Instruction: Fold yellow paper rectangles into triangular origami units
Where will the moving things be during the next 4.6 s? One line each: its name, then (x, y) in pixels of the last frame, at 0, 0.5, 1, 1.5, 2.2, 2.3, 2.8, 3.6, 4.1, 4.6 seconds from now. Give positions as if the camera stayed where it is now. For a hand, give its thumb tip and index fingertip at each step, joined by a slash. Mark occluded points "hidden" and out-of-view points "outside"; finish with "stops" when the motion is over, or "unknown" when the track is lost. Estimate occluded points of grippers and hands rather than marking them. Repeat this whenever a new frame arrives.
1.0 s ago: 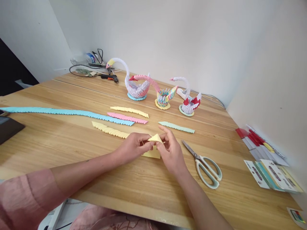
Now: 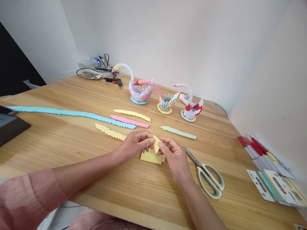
left hand: (156, 140)/(153, 145) (154, 140)/(153, 145) (154, 143)/(153, 148) (154, 142)/(153, 148) (156, 144)/(153, 145) (156, 144)/(152, 144) (157, 147)/(152, 149) (158, 145)/(155, 147) (158, 148)/(154, 150) (154, 148)/(151, 154)
right hand: (159, 142)/(158, 139) (158, 144)/(156, 141) (158, 146)/(155, 141) (157, 146)/(154, 142) (157, 145)/(156, 143) (156, 146)/(157, 144) (158, 144)/(159, 143) (159, 142)/(160, 143) (160, 144)/(158, 143) (158, 146)/(156, 146)

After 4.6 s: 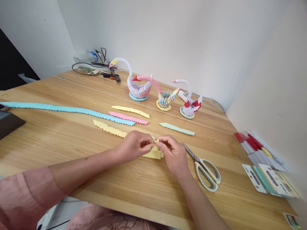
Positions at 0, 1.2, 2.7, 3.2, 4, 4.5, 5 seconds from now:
left hand: (153, 144)/(150, 150) (157, 145)/(154, 147) (156, 142)/(159, 137) (153, 141)/(153, 143) (154, 141)/(152, 142) (156, 143)/(153, 145) (156, 140)/(152, 143)
right hand: (157, 142)/(155, 142) (161, 140)/(162, 142) (163, 142)/(160, 140) (161, 143)/(158, 142) (162, 144)/(156, 144) stops

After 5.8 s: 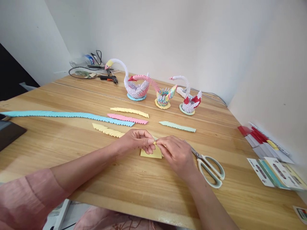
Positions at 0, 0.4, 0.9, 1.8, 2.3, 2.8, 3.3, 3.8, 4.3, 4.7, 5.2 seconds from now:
yellow folded paper triangle: (154, 142) (154, 138) (154, 143) (144, 147) stops
long yellow chain of origami units: (111, 132) (111, 132) (109, 128) (120, 137) (122, 138) stops
left hand: (155, 140)/(153, 142) (152, 133)/(151, 138) (135, 142)/(137, 140) (136, 147)/(142, 148) (136, 146)/(143, 147) (137, 148)/(143, 149) (137, 148)/(144, 150) (137, 148)/(144, 150) (136, 148)/(143, 150) (136, 148)/(144, 149) (136, 148)/(141, 149)
right hand: (160, 144)/(156, 145) (162, 141)/(159, 142) (158, 144)/(154, 146) (153, 150)/(148, 150) (153, 150)/(149, 150) (153, 151)/(146, 151) (151, 151)/(146, 151) (152, 152)/(147, 152) (153, 152)/(147, 153) (152, 152)/(146, 152) (152, 152)/(145, 150)

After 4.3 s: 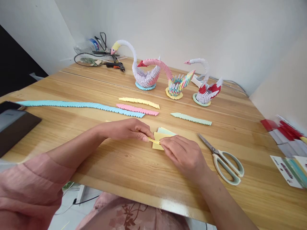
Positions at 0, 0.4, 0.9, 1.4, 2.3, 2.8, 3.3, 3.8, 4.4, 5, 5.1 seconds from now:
yellow folded paper triangle: (156, 142) (156, 142) (156, 141) (157, 141) (157, 140) (157, 141) (157, 141) (155, 141) (153, 141) (155, 136) (156, 137)
left hand: (150, 141)/(156, 143) (150, 141)/(157, 143) (149, 141)/(154, 142) (149, 139)/(154, 142) (150, 140)/(156, 141) (150, 139)/(156, 141) (148, 139)/(155, 141) (150, 140)/(156, 142) (150, 141)/(155, 143) (151, 139)/(156, 137) (151, 141)/(157, 138)
right hand: (167, 146)/(160, 146) (166, 146)/(159, 145) (166, 146)/(159, 144) (167, 145)/(160, 143) (166, 143)/(161, 144) (167, 144)/(161, 145) (167, 144)/(161, 145) (165, 145)/(159, 146) (160, 146)/(153, 145) (164, 137)/(162, 134) (161, 139)/(159, 136)

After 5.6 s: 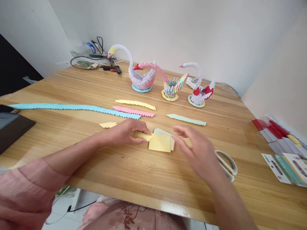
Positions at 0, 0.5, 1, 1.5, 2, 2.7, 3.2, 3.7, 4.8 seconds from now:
yellow folded paper triangle: (149, 137) (149, 135) (146, 143) (145, 143) (145, 139) (145, 142) (145, 141) (145, 140) hidden
long yellow chain of origami units: (133, 134) (133, 131) (130, 136) (130, 136) (129, 134) (128, 133) (128, 133) (129, 134) (125, 130)
white-handled scissors: (218, 158) (211, 152) (181, 160) (173, 158) (176, 161) (175, 164) (174, 163) (170, 163) (209, 154)
left hand: (146, 140)/(151, 138) (144, 138)/(149, 137) (142, 146)/(148, 144) (142, 148)/(148, 146) (141, 142)/(147, 141) (140, 144)/(145, 144) (140, 144)/(146, 144) (139, 143)/(145, 141) (135, 123)/(138, 119)
right hand: (175, 137)/(172, 130) (218, 162)/(215, 153) (193, 171)/(182, 156) (185, 168)/(173, 157) (184, 168)/(173, 158) (186, 172)/(174, 161) (187, 172)/(174, 162) (177, 168)/(170, 163) (163, 166)/(162, 156)

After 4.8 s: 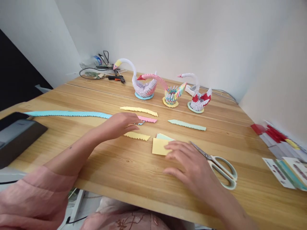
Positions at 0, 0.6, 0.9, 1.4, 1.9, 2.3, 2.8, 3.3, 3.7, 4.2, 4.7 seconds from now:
long yellow chain of origami units: (130, 134) (121, 132) (117, 130) (116, 133) (118, 134) stops
yellow paper rectangle: (161, 147) (161, 147) (161, 147) (161, 147) (161, 143) (165, 142) (162, 147) (166, 140) (164, 141) (164, 132) (160, 137)
left hand: (140, 128)/(143, 124) (103, 126)/(112, 124) (105, 126)/(110, 126) (107, 130)/(111, 130) (114, 126)/(118, 122) (162, 153)/(176, 135) (161, 153)/(171, 129) (163, 132)/(161, 138) (165, 135)/(164, 143) (156, 117)/(159, 138) (164, 136)/(162, 140)
right hand: (168, 168)/(166, 160) (149, 148)/(147, 131) (135, 138)/(135, 131) (133, 141)/(133, 132) (165, 153)/(163, 144) (166, 149)/(169, 148) (167, 151)/(167, 155) (174, 142)/(172, 146) (180, 144)/(169, 144) (176, 132)/(173, 132) (169, 139)/(168, 140)

